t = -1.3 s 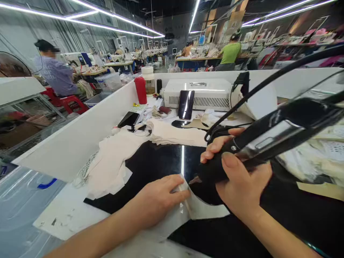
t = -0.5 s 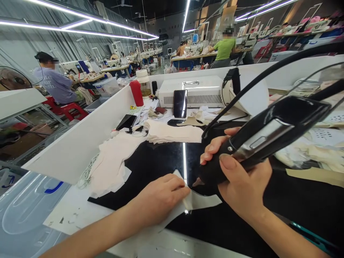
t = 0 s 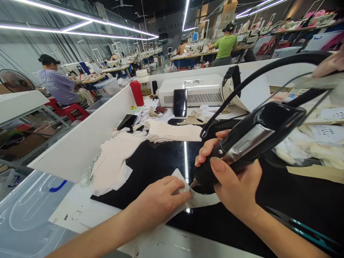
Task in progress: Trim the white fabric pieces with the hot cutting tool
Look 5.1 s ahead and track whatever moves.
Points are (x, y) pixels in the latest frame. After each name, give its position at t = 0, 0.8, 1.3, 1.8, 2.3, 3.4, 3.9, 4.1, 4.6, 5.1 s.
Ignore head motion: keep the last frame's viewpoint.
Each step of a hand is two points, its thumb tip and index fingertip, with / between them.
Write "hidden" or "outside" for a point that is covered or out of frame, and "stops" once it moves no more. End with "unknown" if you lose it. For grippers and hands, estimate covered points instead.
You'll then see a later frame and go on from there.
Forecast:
black hot cutting tool: (250, 141) (307, 162) (314, 163) (317, 172) (302, 155) (254, 151) (263, 130) (292, 152) stops
white fabric piece: (172, 201) (171, 194) (171, 195) (169, 195) (169, 196) (169, 194) (178, 209) (174, 211) (178, 159) (171, 132)
left hand: (180, 193)/(189, 196) (188, 198)/(200, 200) (189, 207)/(203, 210) (190, 208)/(205, 205) (189, 209)/(203, 210) (191, 210)/(201, 208) (182, 191)/(190, 192) (190, 199)/(186, 199) (173, 130)/(176, 129) (161, 123)/(157, 121)
right hand: (208, 155)/(218, 138) (250, 174)/(261, 151) (248, 175)/(262, 151) (244, 188)/(261, 161) (247, 177)/(253, 152) (214, 162)/(221, 149) (226, 153)/(234, 136) (265, 169)/(327, 147) (180, 164)/(177, 166) (183, 125)/(186, 124)

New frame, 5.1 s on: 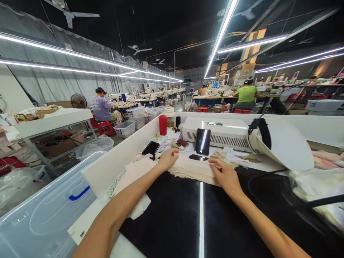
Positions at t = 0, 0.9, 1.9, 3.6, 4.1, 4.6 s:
white fabric piece: (192, 167) (198, 171) stops
white fabric piece: (137, 174) (139, 186) (185, 246) (193, 226) (203, 235) (194, 229)
left hand: (182, 155)/(179, 152) (154, 165)/(151, 160) (203, 217)/(186, 219) outside/(218, 257) outside outside
right hand: (205, 162)/(209, 163) (199, 183)/(195, 181) unknown

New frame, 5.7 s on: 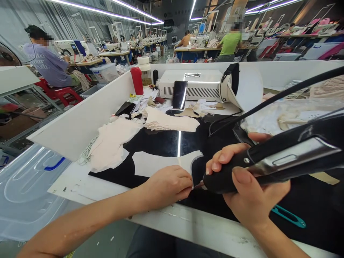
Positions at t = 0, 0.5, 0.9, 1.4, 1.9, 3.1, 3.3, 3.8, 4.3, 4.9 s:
black hot cutting tool: (282, 159) (280, 159) (279, 160) (275, 160) (271, 161) (270, 153) (268, 152) (267, 154) (307, 148) (282, 130)
white fabric piece: (167, 164) (166, 164) (166, 164) (166, 163) (167, 163) (166, 163) (166, 163) (166, 162) (165, 175) (158, 177)
left hand: (192, 188)/(191, 191) (193, 185)/(188, 184) (189, 179)/(191, 182) (185, 180)/(189, 188) (186, 181)/(190, 188) (185, 181)/(192, 189) (186, 181)/(192, 189) (184, 179)/(192, 186) (179, 198)/(189, 208) (196, 174)/(193, 181)
right hand: (228, 164)/(251, 138) (225, 164)/(250, 138) (228, 165)/(250, 140) (228, 163)/(249, 141) (228, 162)/(248, 140) (225, 156)/(246, 138) (224, 155)/(244, 138) (221, 156)/(241, 139) (252, 148)/(273, 130) (233, 132)/(252, 123)

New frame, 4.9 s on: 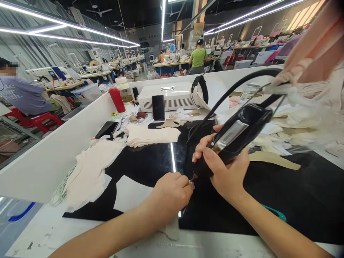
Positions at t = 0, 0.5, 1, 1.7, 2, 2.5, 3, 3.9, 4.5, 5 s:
black hot cutting tool: (235, 138) (227, 138) (227, 139) (232, 138) (231, 137) (229, 135) (230, 137) (236, 142) (238, 140) (245, 142)
left hand: (186, 186)/(184, 195) (184, 181)/(185, 193) (184, 179)/(183, 190) (187, 180)/(184, 188) (187, 180)/(185, 188) (187, 182)/(185, 183) (185, 183)/(183, 187) (187, 185)/(185, 189) (188, 186)/(186, 189) (189, 187)/(188, 191)
right hand: (199, 145)/(215, 132) (193, 146)/(208, 139) (193, 146)/(209, 142) (199, 144)/(213, 133) (197, 143)/(213, 134) (194, 143)/(210, 138) (195, 143)/(210, 138) (198, 147)/(215, 137) (200, 145)/(216, 137) (205, 147)/(218, 139)

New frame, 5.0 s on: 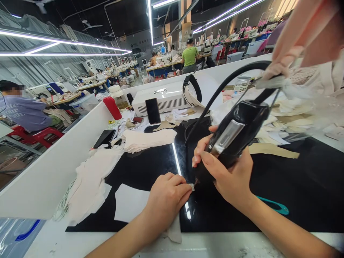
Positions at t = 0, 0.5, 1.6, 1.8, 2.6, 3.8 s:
black hot cutting tool: (232, 138) (231, 142) (238, 146) (235, 143) (225, 139) (234, 148)
white fabric piece: (146, 204) (147, 204) (154, 203) stops
left hand: (190, 188)/(189, 192) (191, 190)/(190, 195) (180, 193)/(184, 203) (181, 193)/(185, 202) (181, 192)/(184, 205) (181, 193)/(185, 201)
right hand: (195, 148)/(209, 137) (196, 152)/(209, 138) (204, 155)/(220, 136) (201, 153)/(219, 134) (193, 148)/(209, 131) (200, 156)/(216, 136)

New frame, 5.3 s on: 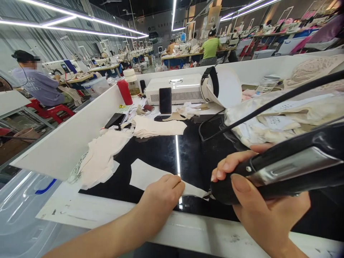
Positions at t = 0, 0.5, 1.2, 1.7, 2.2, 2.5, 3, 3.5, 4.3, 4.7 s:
black hot cutting tool: (285, 166) (290, 174) (253, 147) (243, 137) (231, 135) (224, 136) (234, 140) (223, 130) (267, 163) (267, 162)
white fabric piece: (161, 180) (162, 180) (165, 181) (165, 180) (164, 180) (164, 180) (164, 180) (169, 180) (165, 186) (161, 192)
left hand: (169, 188)/(179, 195) (198, 215)/(188, 189) (209, 226)/(194, 191) (211, 226)/(194, 191) (209, 225)/(193, 191) (205, 228)/(193, 192) (204, 226)/(192, 192) (160, 185)/(172, 186) (168, 189)/(169, 192) (192, 209)/(192, 214)
right hand: (226, 169)/(251, 152) (225, 171)/(251, 155) (209, 150)/(234, 137) (201, 147)/(220, 133) (191, 142)/(210, 131) (185, 141)/(206, 135) (195, 144)/(213, 133) (188, 138)/(207, 130) (219, 171)/(235, 149) (219, 171)/(235, 148)

